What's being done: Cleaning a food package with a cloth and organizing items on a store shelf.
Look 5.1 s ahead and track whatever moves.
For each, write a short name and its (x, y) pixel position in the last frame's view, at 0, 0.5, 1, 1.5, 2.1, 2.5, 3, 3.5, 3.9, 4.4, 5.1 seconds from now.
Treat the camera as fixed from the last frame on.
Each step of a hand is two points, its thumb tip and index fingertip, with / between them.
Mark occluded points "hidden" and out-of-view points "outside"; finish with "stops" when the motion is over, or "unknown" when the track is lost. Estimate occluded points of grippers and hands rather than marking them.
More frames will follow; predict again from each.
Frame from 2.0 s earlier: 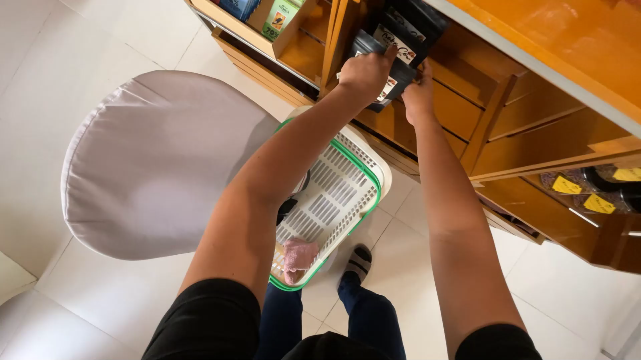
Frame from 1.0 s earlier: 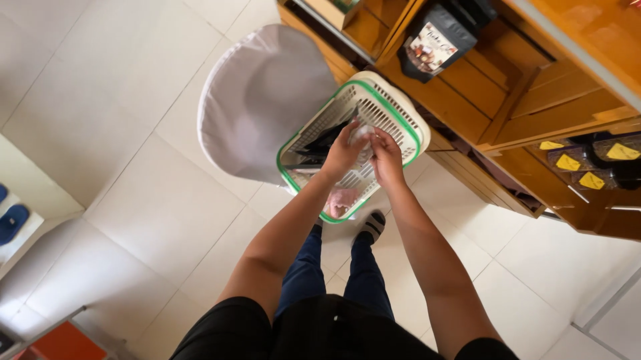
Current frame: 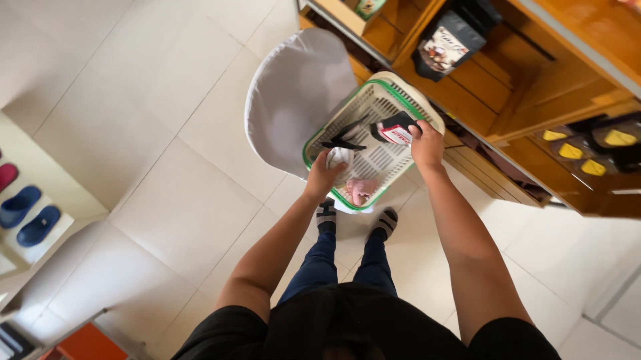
white cleaning cloth: (340, 158) (385, 190) (425, 258) (463, 323) (566, 357) outside outside outside outside outside (507, 339)
black Strawberry Bites pouch: (396, 130) (452, 202) (535, 335) outside outside outside outside outside outside outside outside
left hand: (351, 165)/(338, 150) (392, 191)/(391, 172) (442, 271)/(444, 248) (486, 347)/(483, 323) outside outside outside outside outside outside (480, 343)/outside
right hand: (411, 126)/(415, 124) (475, 191)/(477, 189) (548, 319)/(563, 300) outside outside outside outside outside outside outside outside

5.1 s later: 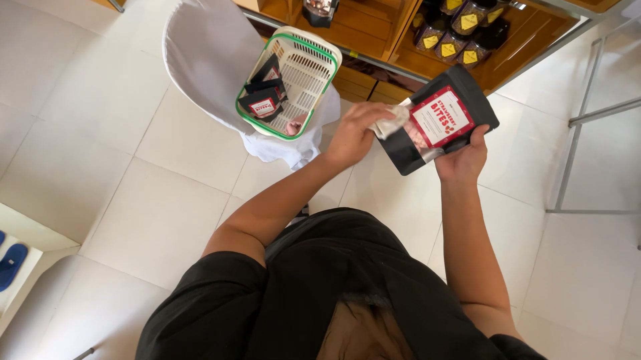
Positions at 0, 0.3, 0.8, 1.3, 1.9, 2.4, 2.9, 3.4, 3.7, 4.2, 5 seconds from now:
white cleaning cloth: (391, 121) (388, 158) (339, 114) (328, 110) (313, 106) (348, 101) (380, 48) (414, 87) (397, 93) (363, 117) (298, 60)
black Strawberry Bites pouch: (438, 119) (434, 110) (407, 111) (379, 115) (361, 103) (379, 95) (397, 108) (407, 93) (399, 94) (390, 93) (372, 84)
left hand: (366, 122)/(394, 116) (370, 162)/(393, 170) (335, 97)/(344, 103) (327, 97)/(347, 108) (319, 104)/(320, 93) (345, 116)/(363, 101) (372, 63)/(402, 42) (394, 100)/(426, 78) (388, 110)/(406, 87) (355, 102)/(369, 107) (296, 57)/(289, 59)
right hand: (493, 127)/(467, 113) (480, 114)/(456, 100) (433, 74)/(422, 81) (387, 82)/(391, 83) (354, 72)/(350, 63) (372, 62)/(347, 69) (437, 110)/(414, 111) (430, 86)/(411, 88) (424, 86)/(407, 87) (417, 74)/(415, 73) (379, 54)/(378, 56)

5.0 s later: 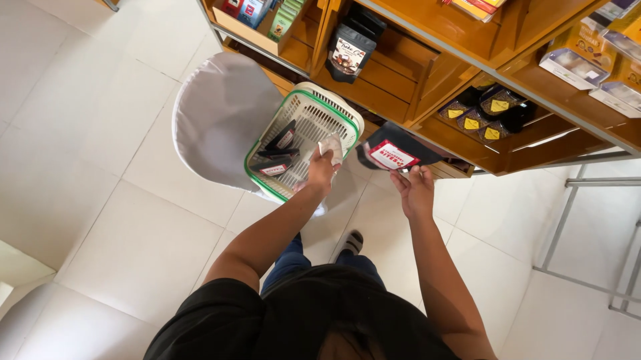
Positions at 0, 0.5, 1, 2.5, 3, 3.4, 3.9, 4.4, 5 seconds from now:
white cleaning cloth: (332, 149) (361, 122) (376, 80) (262, 157) (234, 161) (248, 131) (299, 180) (378, 214) (403, 247)
black Strawberry Bites pouch: (397, 152) (387, 119) (404, 68) (414, 43) stops
black Strawberry Bites pouch: (282, 137) (282, 137) (282, 137) (282, 137) (272, 119) (290, 144) (335, 177) (392, 224) (411, 200)
left hand: (330, 150)/(321, 143) (360, 125)/(355, 118) (371, 83)/(373, 77) (262, 156)/(260, 156) (234, 160)/(233, 158) (253, 144)/(252, 124) (293, 193)/(311, 181) (357, 226)/(385, 211) (398, 267)/(414, 252)
right hand: (419, 166)/(418, 167) (404, 129)/(405, 130) (421, 77)/(421, 76) (275, 124)/(268, 102) (284, 119)/(290, 116) (321, 132)/(321, 134) (374, 153)/(371, 156) (417, 195)/(416, 197) (457, 187)/(451, 187)

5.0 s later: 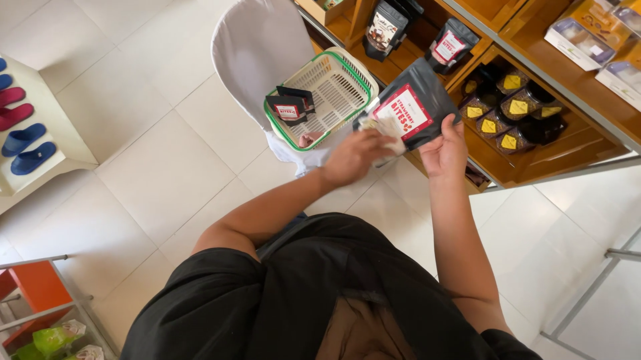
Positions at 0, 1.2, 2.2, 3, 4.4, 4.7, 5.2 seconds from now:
white cleaning cloth: (385, 137) (333, 112) hidden (332, 95) (394, 77) (383, 38) (329, 67)
black Strawberry Bites pouch: (406, 110) (361, 70) (303, 30) (303, 42) (411, 67) (387, 30) outside
left hand: (375, 153)/(395, 152) (320, 124)/(343, 124) (307, 76)/(316, 83) (316, 110)/(341, 112) (383, 93)/(402, 72) (368, 57)/(387, 34) (333, 60)/(344, 54)
right hand: (454, 114)/(449, 117) (424, 78)/(421, 78) (380, 41)/(386, 36) (384, 74)/(347, 76) (423, 109)/(394, 107) (412, 99)/(387, 95) (389, 71)/(377, 64)

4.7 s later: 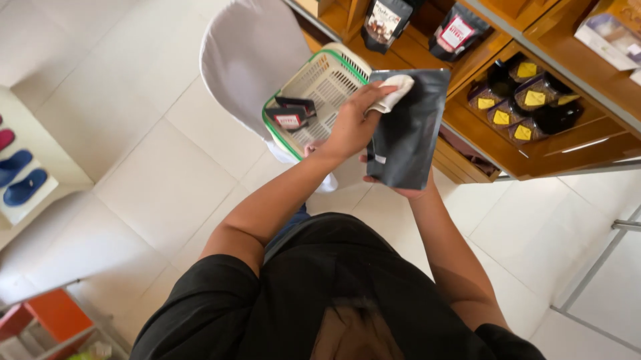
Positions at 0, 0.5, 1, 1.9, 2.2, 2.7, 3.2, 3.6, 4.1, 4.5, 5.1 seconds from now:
white cleaning cloth: (393, 92) (330, 105) (332, 124) (380, 73) (393, 61) (412, 47) (391, 63) (290, 93) (265, 82) (286, 61) (348, 96)
black Strawberry Bites pouch: (407, 128) (389, 84) (378, 78) (410, 67) (420, 46) (437, 31) (449, 25) stops
black Strawberry Bites pouch: (296, 104) (296, 104) (296, 104) (296, 104) (296, 104) (296, 104) (296, 104) (296, 104) (311, 78) (328, 77) (378, 88)
left hand: (376, 110)/(398, 90) (334, 97)/(345, 88) (333, 106)/(338, 104) (375, 83)/(384, 69) (388, 65)/(397, 53) (405, 51)/(413, 41) (386, 63)/(390, 53) (287, 94)/(285, 84) (266, 81)/(257, 71) (292, 71)/(289, 53) (340, 104)/(352, 92)
right hand: (423, 143)/(396, 137) (395, 105)/(382, 94) (369, 100)/(379, 94) (404, 86)/(413, 84) (414, 66)/(428, 63) (433, 54)/(442, 44) (413, 64)/(428, 54) (319, 94)/(309, 80) (321, 70)/(325, 73) (350, 70)/(350, 70) (409, 88)/(407, 92)

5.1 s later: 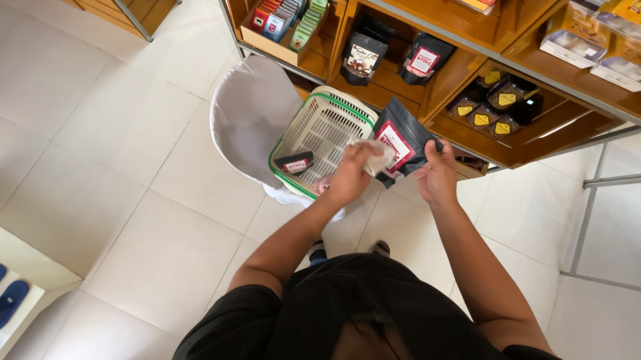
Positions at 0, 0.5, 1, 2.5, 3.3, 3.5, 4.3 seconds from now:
white cleaning cloth: (376, 157) (441, 179) (444, 177) (392, 148) (452, 161) (477, 163) (473, 162)
black Strawberry Bites pouch: (401, 143) (421, 150) (460, 144) (479, 152) (501, 136) (509, 145) (479, 157)
left hand: (368, 165)/(380, 154) (441, 189)/(457, 176) (437, 191)/(456, 176) (392, 147)/(391, 135) (454, 175)/(461, 156) (459, 176)/(483, 160) (450, 172)/(489, 165)
right hand: (432, 139)/(431, 143) (459, 147)/(458, 151) (499, 146)/(495, 150) (538, 136)/(532, 138) (516, 146)/(483, 134) (517, 154)/(487, 140) (484, 168)/(460, 153)

